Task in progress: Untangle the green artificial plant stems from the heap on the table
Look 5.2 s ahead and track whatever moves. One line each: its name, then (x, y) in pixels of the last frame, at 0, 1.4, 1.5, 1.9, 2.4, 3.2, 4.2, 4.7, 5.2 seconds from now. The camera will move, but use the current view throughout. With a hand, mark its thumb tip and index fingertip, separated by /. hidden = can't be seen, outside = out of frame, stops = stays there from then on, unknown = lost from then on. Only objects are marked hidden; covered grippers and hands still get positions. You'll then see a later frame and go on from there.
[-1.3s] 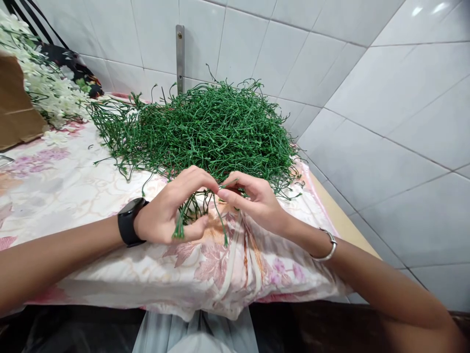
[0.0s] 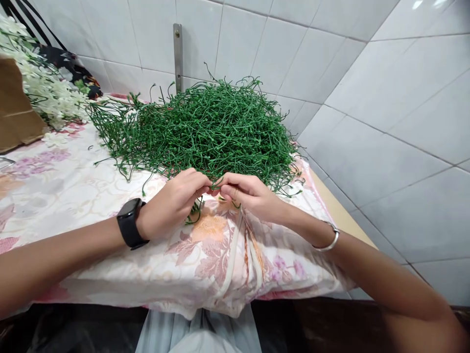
small tangled bunch of green stems: (200, 203) (204, 208) (203, 208) (200, 209) (198, 193) (207, 195) (207, 191) (210, 196) (206, 187)
green artificial stem sprigs: hidden (233, 185) (233, 184) (293, 134) hidden hidden hidden hidden hidden
left hand: (207, 188)/(211, 195) (213, 193)/(216, 206) (213, 193)/(216, 206) (209, 186)/(212, 197) (204, 165)/(208, 161) (220, 196)/(220, 178) (216, 187)/(214, 174) (212, 189)/(213, 190) (210, 186)/(213, 182)
right hand: (222, 188)/(220, 197) (227, 158)/(249, 185) (225, 158)/(249, 185) (301, 105)/(296, 142) (229, 167)/(223, 172) (220, 191)/(222, 189) (228, 178)/(224, 178) (210, 200)/(222, 191) (214, 190)/(214, 184)

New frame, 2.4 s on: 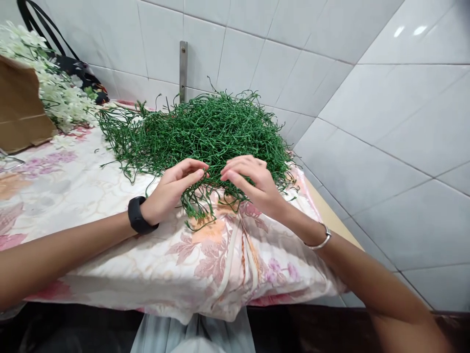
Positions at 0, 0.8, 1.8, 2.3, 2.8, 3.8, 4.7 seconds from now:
small tangled bunch of green stems: (200, 196) (207, 198) (208, 194) (210, 199) (207, 190) (208, 194) (214, 194)
left hand: (206, 170)/(210, 167) (220, 199)/(220, 183) (217, 190)/(215, 179) (212, 192)/(213, 193) (211, 190)/(214, 186) (209, 192)/(220, 178) (215, 193)/(217, 191)
right hand: (229, 173)/(223, 177) (220, 195)/(222, 193) (228, 183)/(224, 183) (211, 203)/(222, 195) (215, 193)/(215, 188) (219, 192)/(213, 184) (232, 190)/(218, 192)

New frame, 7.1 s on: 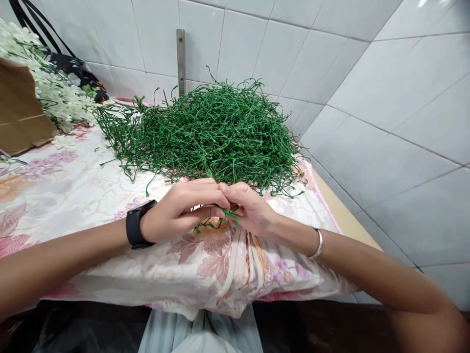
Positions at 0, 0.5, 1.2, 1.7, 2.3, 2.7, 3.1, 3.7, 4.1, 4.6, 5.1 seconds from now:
small tangled bunch of green stems: (214, 217) (199, 190) (208, 204) (202, 201) (205, 203) (202, 211) (202, 211) (201, 216) (200, 218) (204, 213) (205, 209)
left hand: (218, 206)/(226, 216) (208, 172)/(208, 169) (218, 192)/(217, 183) (216, 185)/(215, 181) (210, 190)/(207, 192) (209, 194)/(228, 169) (212, 191)/(225, 182) (215, 189)/(212, 195) (216, 193)/(217, 197) (218, 190)/(217, 193) (217, 195)/(214, 193)
right hand: (223, 185)/(239, 208) (255, 171)/(252, 187) (217, 202)/(221, 196) (229, 187)/(225, 184) (217, 195)/(218, 183) (230, 188)/(219, 189) (236, 180)/(225, 191) (224, 199)/(214, 181) (219, 201)/(211, 177) (221, 194)/(214, 178) (223, 196)/(217, 191)

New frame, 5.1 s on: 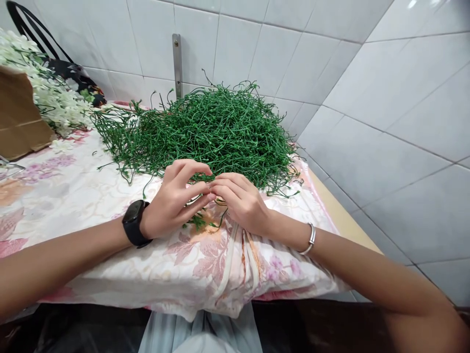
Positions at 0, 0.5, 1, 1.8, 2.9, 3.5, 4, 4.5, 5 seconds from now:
small tangled bunch of green stems: (200, 210) (200, 213) (199, 214) (197, 211) (196, 201) (199, 198) (210, 198) (208, 188) (202, 198)
left hand: (211, 195)/(209, 194) (211, 198)/(210, 200) (208, 194)/(210, 194) (205, 191)/(204, 194) (200, 175)/(199, 179) (198, 175)/(202, 166) (206, 179)/(201, 184) (199, 173)/(201, 170) (207, 190)/(210, 185)
right hand: (218, 197)/(212, 192) (219, 198)/(213, 199) (213, 199)/(212, 194) (211, 195)/(214, 197) (233, 178)/(228, 175) (213, 198)/(211, 192) (222, 186)/(217, 181) (232, 183)/(229, 164) (214, 207)/(213, 195)

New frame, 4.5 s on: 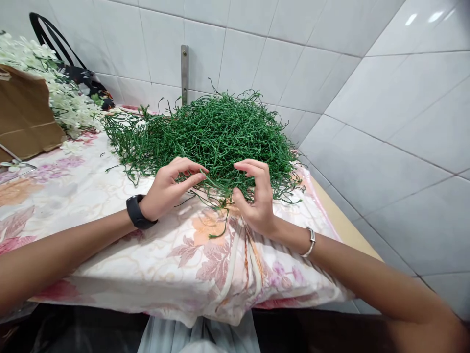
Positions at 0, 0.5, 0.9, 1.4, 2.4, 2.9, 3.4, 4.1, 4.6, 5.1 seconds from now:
small tangled bunch of green stems: (213, 192) (208, 202) (209, 202) (207, 196) (208, 199) (208, 199) (207, 201) (206, 208) (210, 203) (213, 208)
left hand: (205, 177)/(207, 175) (212, 194)/(215, 189) (212, 196)/(225, 176) (204, 186)/(215, 171) (209, 194)/(222, 185) (207, 194)/(212, 193) (210, 200)/(212, 199) (215, 201)/(215, 198) (212, 198)/(214, 194) (211, 204)/(216, 206)
right hand: (236, 188)/(234, 169) (219, 211)/(219, 199) (217, 210)/(217, 192) (230, 200)/(222, 196) (222, 196)/(217, 187) (223, 194)/(220, 195) (222, 200)/(218, 202) (215, 204)/(220, 202) (223, 198)/(215, 200) (225, 202)/(222, 211)

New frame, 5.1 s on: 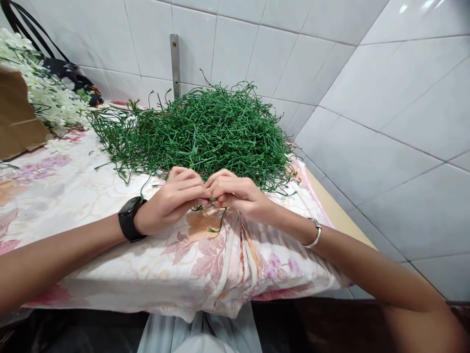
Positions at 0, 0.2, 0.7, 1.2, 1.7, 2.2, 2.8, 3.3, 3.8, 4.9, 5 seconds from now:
small tangled bunch of green stems: (206, 203) (203, 201) (204, 198) (200, 195) (200, 199) (195, 200) (190, 202) (193, 201) (193, 197) (194, 186) (195, 189)
left hand: (204, 198)/(209, 201) (204, 196)/(208, 197) (204, 191)/(205, 191) (201, 186)/(202, 185) (200, 189)/(203, 192) (198, 190)/(201, 192) (198, 190)/(198, 197) (200, 183)/(200, 191) (197, 182)/(199, 184) (205, 192)/(203, 171) (205, 191)/(204, 173)
right hand: (218, 196)/(215, 206) (216, 193)/(213, 203) (216, 191)/(214, 196) (219, 190)/(208, 184) (224, 177)/(232, 170) (220, 167)/(244, 170) (218, 161)/(250, 170) unknown

